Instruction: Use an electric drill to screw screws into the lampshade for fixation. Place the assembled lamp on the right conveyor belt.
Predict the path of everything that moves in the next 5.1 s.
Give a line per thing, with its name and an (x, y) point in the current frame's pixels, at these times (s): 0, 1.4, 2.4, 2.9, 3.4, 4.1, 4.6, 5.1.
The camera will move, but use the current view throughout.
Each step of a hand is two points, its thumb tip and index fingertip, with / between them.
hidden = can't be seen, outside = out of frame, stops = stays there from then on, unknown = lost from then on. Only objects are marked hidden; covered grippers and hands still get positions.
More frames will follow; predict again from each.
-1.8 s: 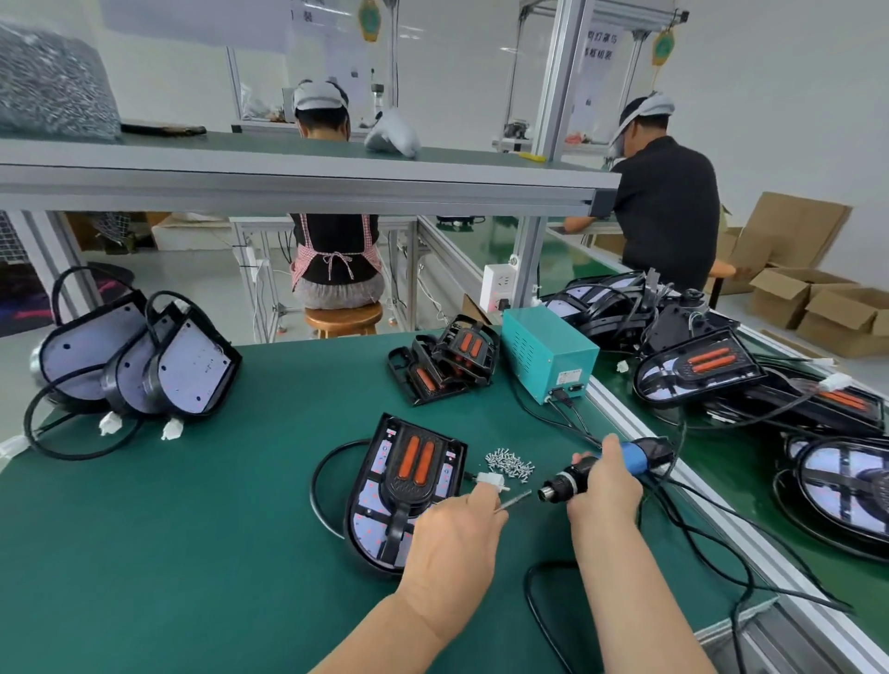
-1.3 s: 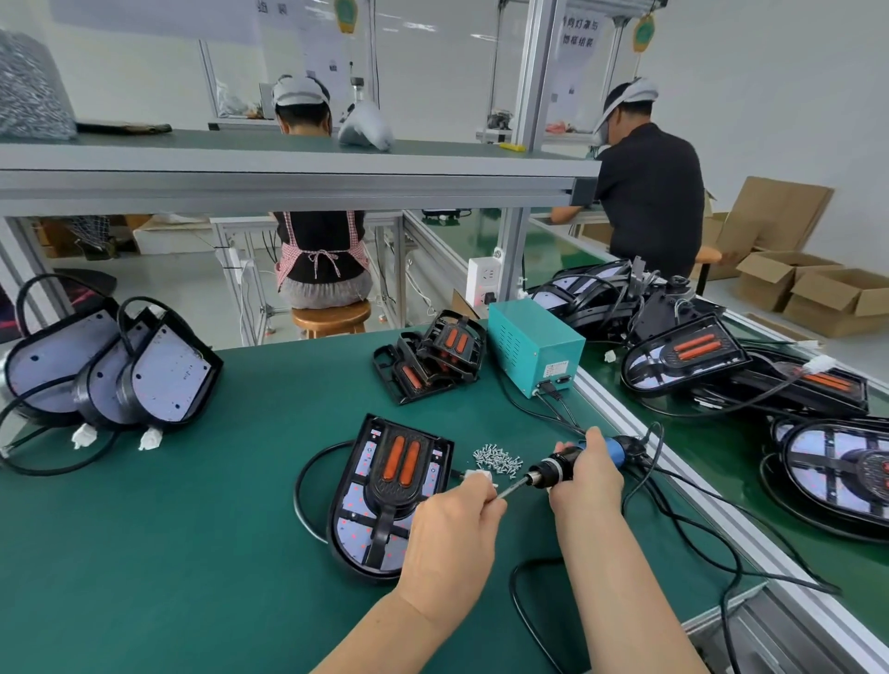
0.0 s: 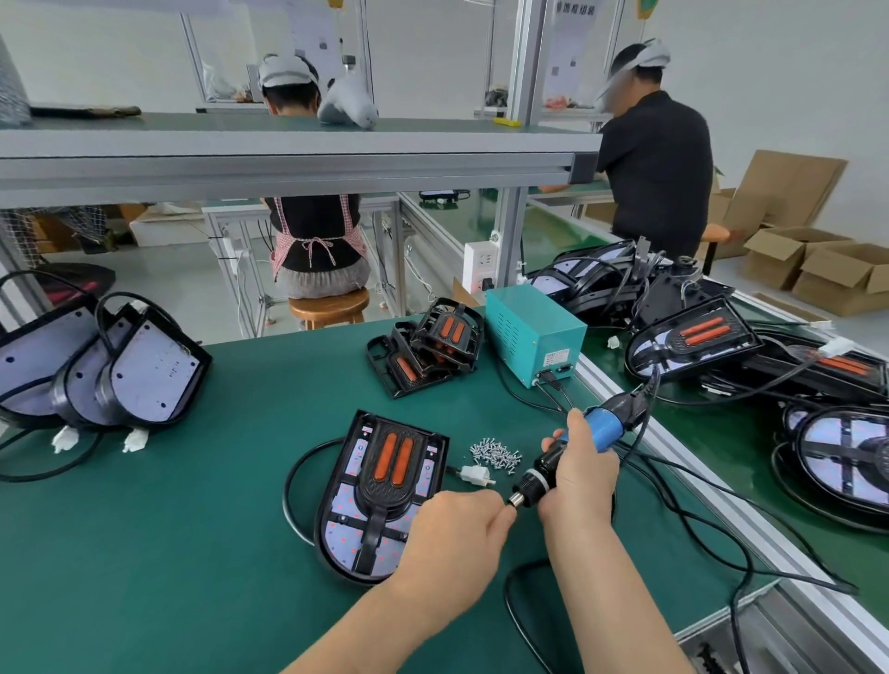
blue and black electric screwdriver: (576, 445) (556, 462) (590, 466) stops
assembled black lamp with orange strips: (382, 493) (386, 491) (387, 455) (440, 427) (523, 410) (800, 403) (795, 389) (802, 390)
left hand: (507, 493)/(481, 525) (379, 460)/(307, 438) (366, 435)/(368, 426) (414, 407)/(415, 390) (421, 399)/(444, 406) (413, 444)/(427, 446) stops
right hand: (569, 413)/(572, 431) (560, 429)/(599, 428) (472, 429)/(456, 419) (479, 413)/(488, 388) (565, 409)/(547, 406) (782, 427)/(873, 429) (783, 419)/(874, 409) (784, 408)/(882, 407)

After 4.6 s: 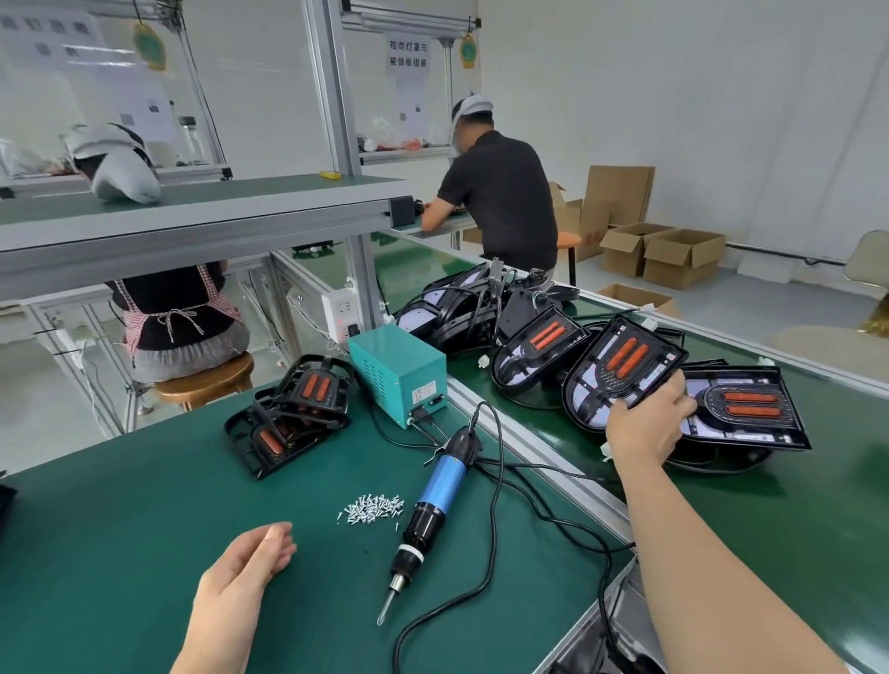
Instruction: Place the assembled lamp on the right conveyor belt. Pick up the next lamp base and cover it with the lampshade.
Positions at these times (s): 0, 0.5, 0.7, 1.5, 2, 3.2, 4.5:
assembled black lamp with orange strips: (622, 372) (621, 375) (613, 371) hidden hidden hidden (519, 412)
lamp base with white LED panel and cable: outside outside outside outside outside outside (213, 625)
black lampshade frame with orange strips: (314, 391) (314, 391) (314, 391) (314, 391) (311, 384) (307, 382) (337, 378)
black lampshade frame with orange strips: (310, 404) (310, 404) (310, 404) (310, 404) (306, 398) (302, 397) (330, 393)
left hand: (275, 532)/(291, 528) (272, 531)/(290, 529) (264, 533)/(278, 534) outside outside outside (152, 622)/(119, 592)
right hand: (620, 402)/(678, 376) (615, 393)/(679, 375) (574, 395)/(623, 370) (333, 439)/(345, 399) (321, 424)/(319, 415) (330, 413)/(320, 395) (362, 379)/(363, 360)

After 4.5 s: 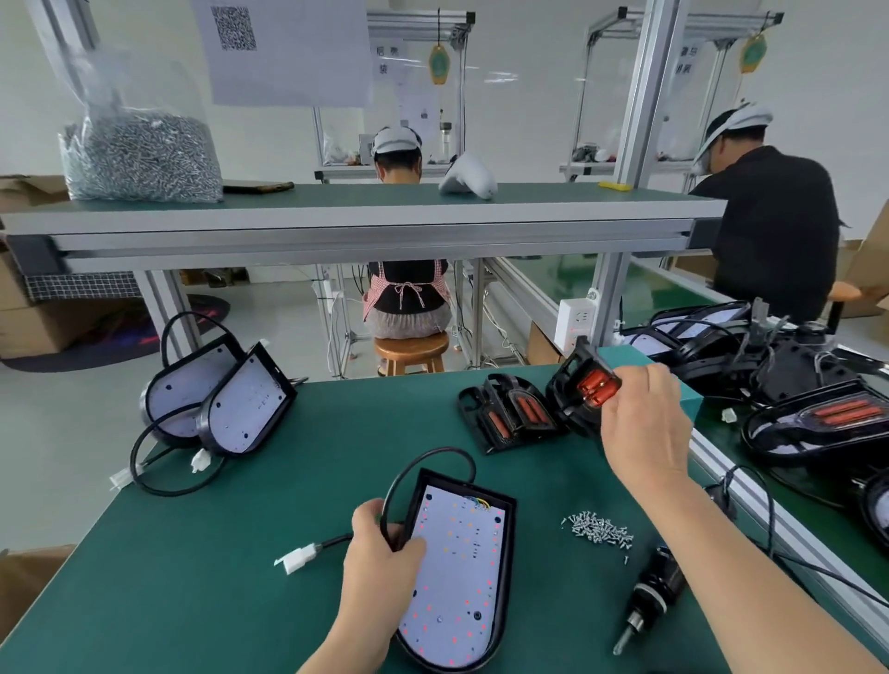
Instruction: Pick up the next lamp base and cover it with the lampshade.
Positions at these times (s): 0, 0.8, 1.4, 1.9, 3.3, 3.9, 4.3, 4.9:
lamp base with white LED panel and cable: (456, 570) (466, 581) (466, 581) (466, 581) (466, 581) (466, 581) (462, 586) (479, 594)
black lampshade frame with orange strips: (586, 389) (529, 417) (534, 458) (521, 445) (499, 514) (456, 551) (460, 559) (475, 574)
black lampshade frame with orange strips: (581, 402) (535, 438) (547, 482) (532, 467) (561, 418) stops
left hand: (415, 542)/(398, 507) (414, 449)/(422, 451) (498, 513)/(504, 492) (487, 511)/(483, 459) (484, 555)/(468, 522) (417, 520)/(397, 497) (461, 560)/(437, 540) (476, 576)/(441, 538)
right hand: (620, 398)/(623, 380) (610, 395)/(594, 384) (622, 411)/(567, 417) (574, 439)/(560, 435) (537, 467)/(546, 462) (498, 488)/(488, 477) (491, 503)/(482, 485) (675, 505)/(726, 528)

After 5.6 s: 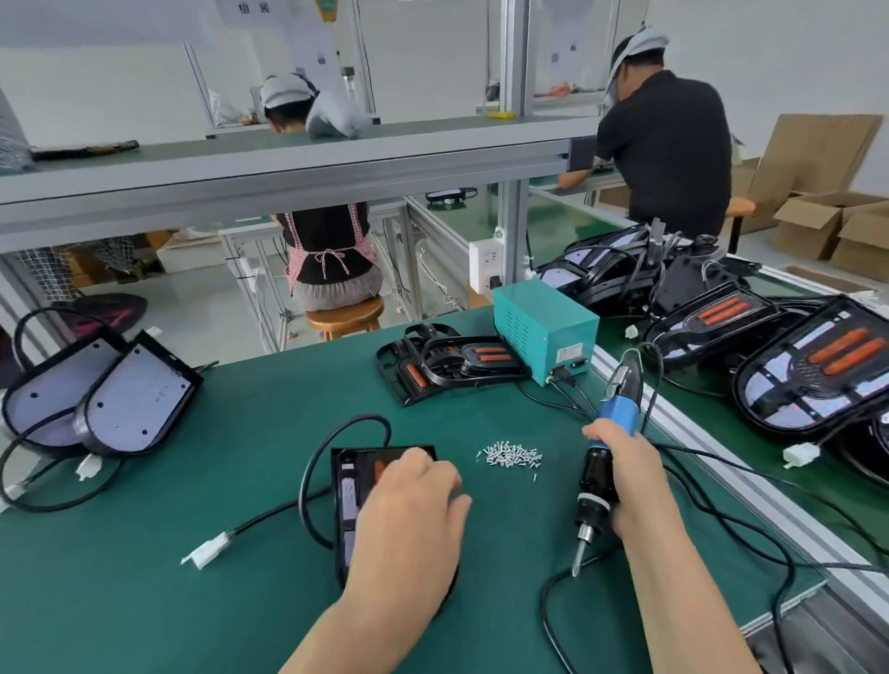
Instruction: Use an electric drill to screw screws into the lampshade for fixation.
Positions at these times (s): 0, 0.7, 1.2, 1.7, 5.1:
blue and black electric screwdriver: (608, 442) (629, 425) (587, 404) (559, 385) hidden
small silver screw: hidden (540, 458) (492, 486) (445, 487) (433, 490)
left hand: (458, 491)/(454, 499) (529, 461)/(520, 457) (482, 492)/(492, 484) (437, 494)/(442, 489) (428, 502)/(432, 492)
right hand: (579, 431)/(593, 441) (640, 377)/(609, 398) (595, 345)/(573, 351) (560, 323)/(560, 329) unknown

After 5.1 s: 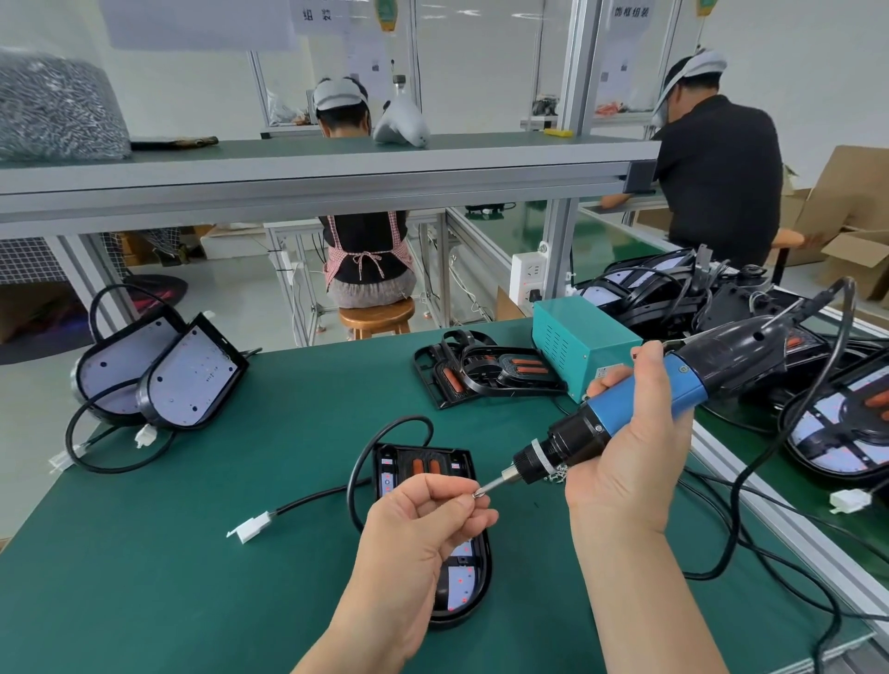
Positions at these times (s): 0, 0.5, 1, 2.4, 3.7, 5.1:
blue and black electric screwdriver: hidden (630, 405) (615, 407) (528, 356) (501, 358) (647, 440)
small silver screw: (476, 493) (468, 484) (459, 486) (457, 461) (459, 464) hidden
left hand: (470, 504)/(476, 494) (458, 490)/(470, 480) (462, 498)/(444, 434) (444, 504)/(406, 457) (442, 502)/(406, 449) (511, 455)/(491, 448)

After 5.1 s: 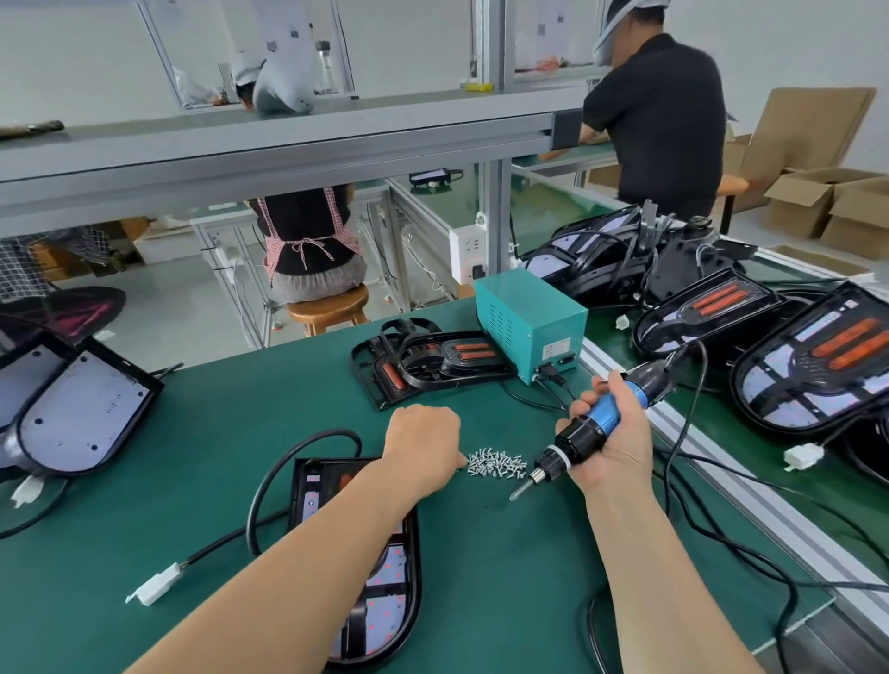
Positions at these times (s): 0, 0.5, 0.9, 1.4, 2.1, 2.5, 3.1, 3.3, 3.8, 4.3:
blue and black electric screwdriver: (597, 421) (596, 417) (586, 407) (561, 412) (528, 412) (482, 435) (460, 433) (442, 437) (419, 444) (465, 414)
small silver screw: hidden (476, 469) (445, 514) (411, 535) (383, 542) (392, 581) (382, 593) (376, 597) hidden hidden
left hand: (459, 453)/(437, 447) (466, 469)/(467, 468) (438, 524)/(442, 515) (410, 546)/(409, 537) (326, 559)/(290, 517) (355, 563)/(317, 584) (366, 583)/(324, 569) (371, 589)/(328, 560) stops
right hand: (602, 369)/(595, 382) (600, 367)/(597, 379) (590, 342)/(589, 360) (553, 345)/(562, 358) (513, 360)/(526, 365) (453, 391)/(472, 402) (423, 401)/(441, 404) (402, 409)/(423, 411) (368, 432)/(393, 426) (426, 384)/(440, 385)

